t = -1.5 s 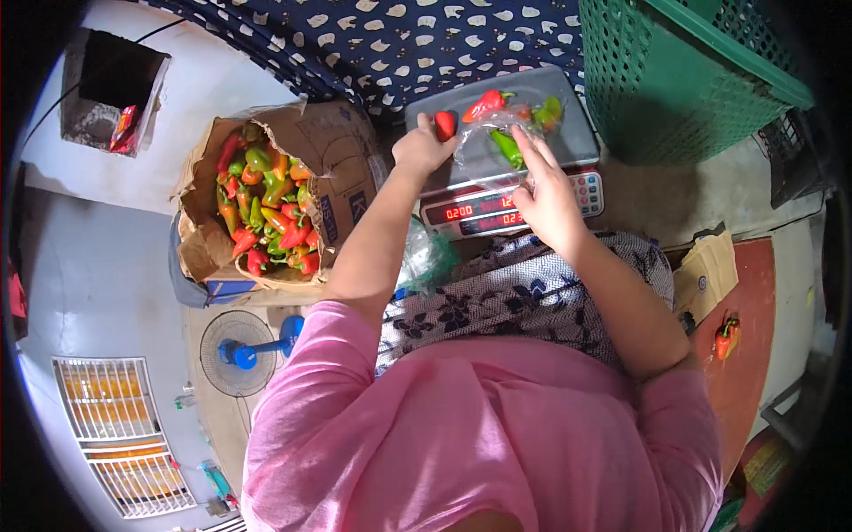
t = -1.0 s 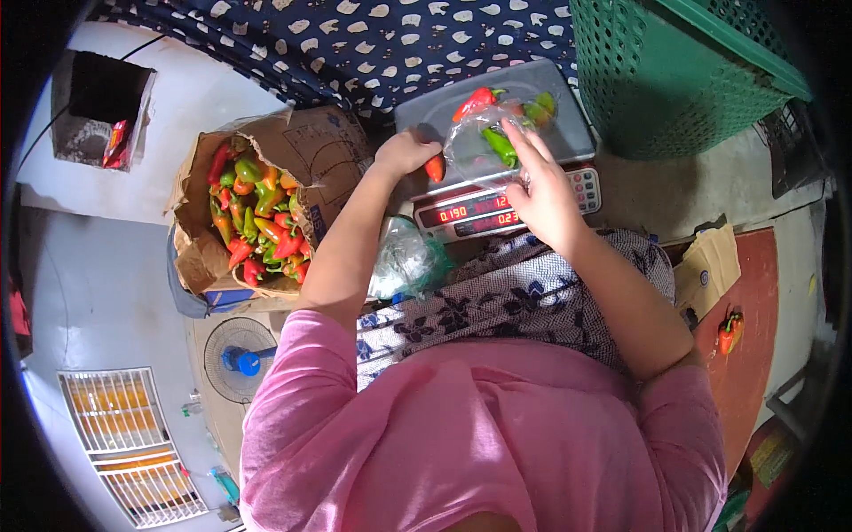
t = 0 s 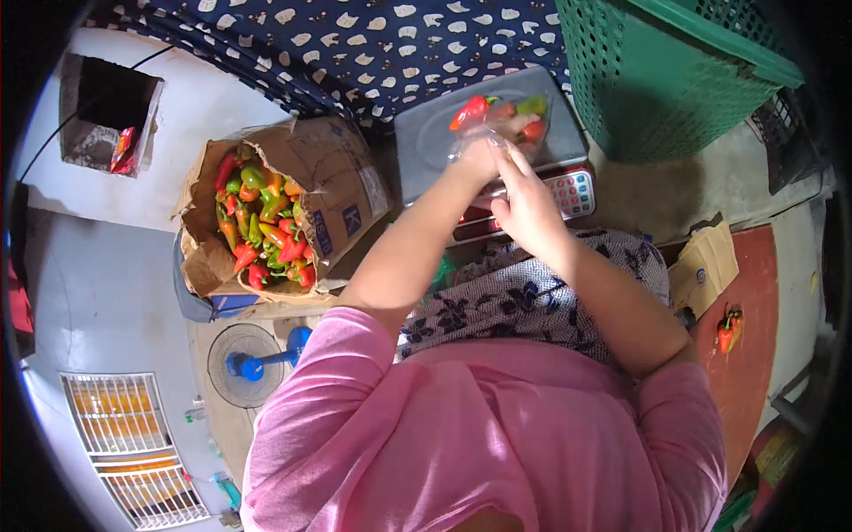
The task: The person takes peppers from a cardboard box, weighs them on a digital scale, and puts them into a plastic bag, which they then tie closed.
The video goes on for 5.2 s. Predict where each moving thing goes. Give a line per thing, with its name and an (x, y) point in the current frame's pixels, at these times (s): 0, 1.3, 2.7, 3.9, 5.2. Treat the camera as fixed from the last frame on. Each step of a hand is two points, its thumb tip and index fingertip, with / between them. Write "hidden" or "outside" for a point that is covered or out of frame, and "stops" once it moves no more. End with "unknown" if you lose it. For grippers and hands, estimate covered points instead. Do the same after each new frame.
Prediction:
clear plastic bag of peppers: (503, 129) (500, 129) (500, 123) (520, 118) (503, 123)
red pepper with green stem: (470, 112) (470, 112) (470, 112) (436, 108) (501, 117)
left hand: (528, 150)/(523, 118) (495, 159)/(484, 125) (524, 149)/(501, 138) (468, 115)/(450, 92) (426, 194)/(432, 157)
right hand: (499, 196)/(493, 141) (494, 205)/(485, 157) (490, 215)/(477, 170) (519, 181)/(524, 118) (517, 159)/(491, 129)

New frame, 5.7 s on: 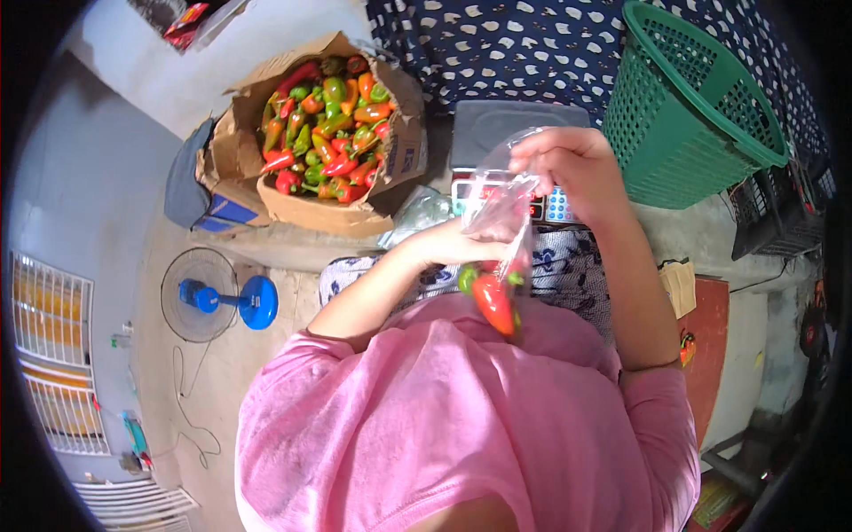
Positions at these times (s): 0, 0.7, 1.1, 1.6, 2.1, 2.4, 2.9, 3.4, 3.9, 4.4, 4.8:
clear plastic bag of peppers: (497, 259) (483, 302) (479, 296) (476, 299) (484, 242) (495, 206) (489, 188) (469, 205) (508, 189) (510, 222) (497, 200)
left hand: (511, 258)/(522, 249) (519, 236)/(525, 230) (507, 111)/(509, 114) (518, 243)/(525, 250) (570, 144)/(591, 151) (463, 181)/(457, 143) (526, 234)/(535, 185) (566, 259)/(578, 240) (512, 227)/(473, 154) (478, 243)/(502, 230) (492, 241)/(478, 186)
right hand: (542, 160)/(514, 147) (465, 283)/(456, 279) (464, 263)/(451, 281) (453, 276)/(442, 279) (489, 175)/(481, 168) (524, 167)/(505, 166) (527, 183)/(507, 169) (502, 187)/(491, 168) (552, 160)/(516, 150) (526, 178)/(499, 172) (539, 182)/(515, 174)

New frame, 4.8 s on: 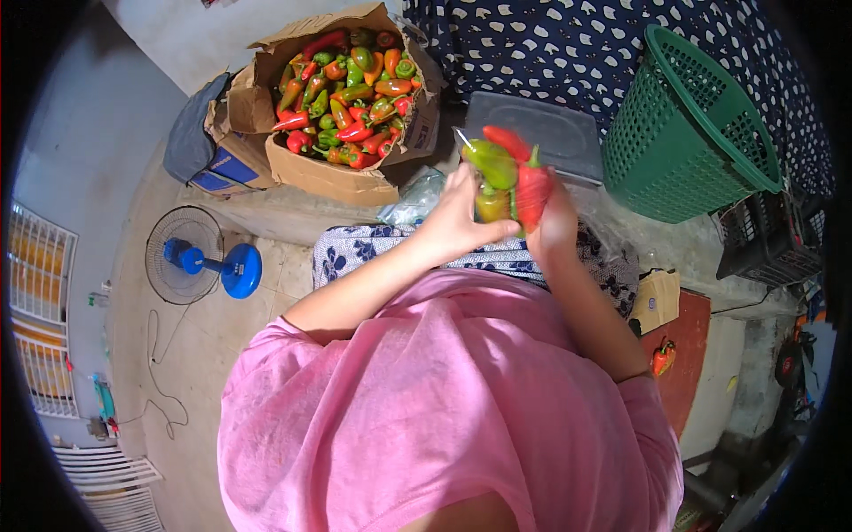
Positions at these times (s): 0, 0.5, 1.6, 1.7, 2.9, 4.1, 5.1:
clear plastic bag of peppers: (509, 180) (503, 202) (514, 272) (518, 277) (493, 272) (490, 222) (481, 222)
left hand: (503, 215)/(494, 163) (491, 211)/(496, 177) (386, 135)/(393, 134) (440, 184)/(448, 164) (462, 240)/(454, 232) (483, 209)/(482, 230) (467, 186)/(449, 189)
right hand: (549, 169)/(526, 160) (538, 161)/(509, 147) (484, 238)/(482, 257) (483, 239)/(478, 253) (478, 207)/(467, 208) (490, 183)/(492, 188) (498, 187)/(491, 186)

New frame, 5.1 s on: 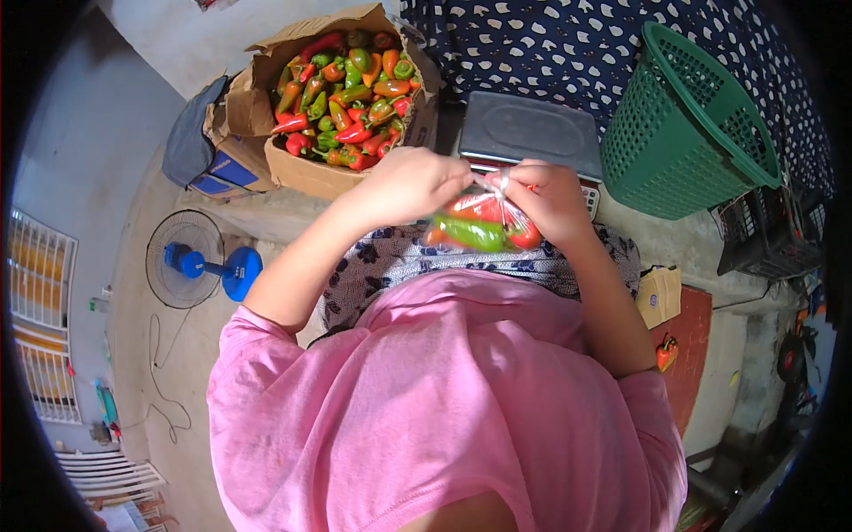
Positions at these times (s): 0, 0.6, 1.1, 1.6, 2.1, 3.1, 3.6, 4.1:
clear plastic bag of peppers: (485, 222) (463, 144) (496, 219) (439, 144) (513, 241) (508, 248) (512, 268) (498, 259)
left hand: (470, 186)/(453, 189) (515, 185)/(524, 192) (491, 188)/(476, 182) (520, 197)/(525, 208) (509, 209)/(509, 203) (500, 216)/(496, 206) (513, 262)/(520, 231) (481, 206)/(489, 197)
right hand: (501, 187)/(495, 186) (530, 145)/(509, 153) (511, 182)/(505, 180) (517, 146)/(496, 145) (538, 204)/(524, 191) (522, 221)/(527, 218) (526, 210)/(524, 207) (518, 271)/(501, 231)

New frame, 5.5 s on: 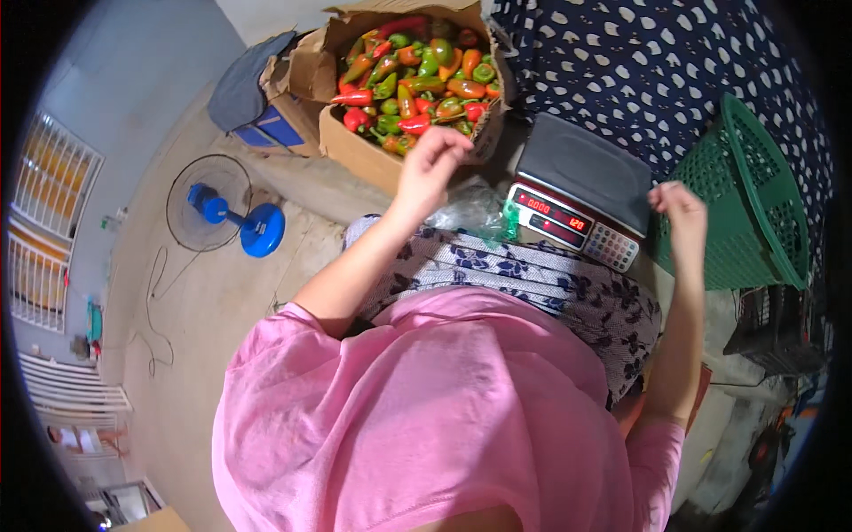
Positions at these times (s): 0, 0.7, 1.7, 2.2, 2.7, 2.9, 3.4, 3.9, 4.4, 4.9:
empty clear plastic bag: hidden hidden (512, 208) (537, 187) (577, 222) (569, 224) (598, 250) (587, 230) (578, 237) (579, 229)
left hand: (460, 155)/(466, 152) (511, 231)/(518, 229) (518, 226)/(516, 224) (519, 136)/(526, 132) (545, 214)/(530, 209) (546, 226)/(544, 221) (592, 240)/(583, 239) (572, 234)/(576, 227) (567, 231)/(567, 233) (565, 236)/(561, 237)
right hand: (665, 189)/(657, 202) (526, 252)/(527, 251) (508, 239)/(512, 213) (559, 220)/(557, 219) (577, 209)/(567, 215) (593, 211)/(581, 215) (583, 222)/(570, 220) (589, 210)/(584, 215) stops

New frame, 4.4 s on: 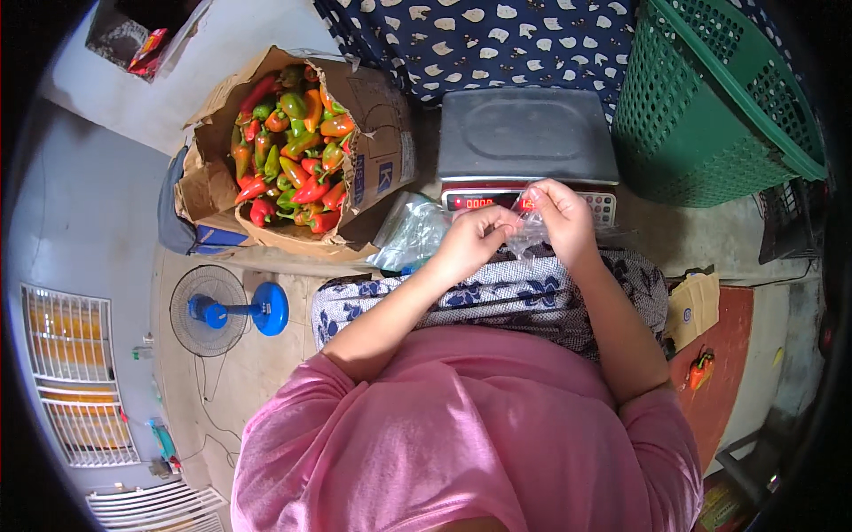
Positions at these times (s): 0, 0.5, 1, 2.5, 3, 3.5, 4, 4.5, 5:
empty clear plastic bag: (530, 230) (528, 219) (547, 217) (512, 199) (517, 215) (501, 220) (509, 226) (503, 218) (505, 213)
left hand: (515, 229)/(517, 229) (513, 235)/(512, 236) (520, 233)/(512, 243) (502, 224)/(481, 234) (490, 208)/(474, 225) (483, 211)/(468, 217) (492, 226)/(490, 229) (491, 210)/(483, 211) (471, 211)/(464, 210)
right hand: (532, 195)/(525, 197) (525, 201)/(522, 200) (528, 201)/(523, 201) (494, 232)/(499, 225) (522, 215)/(531, 223) (508, 217)/(506, 213) (510, 211)/(506, 221) (512, 207)/(505, 215) (547, 179)/(525, 198)

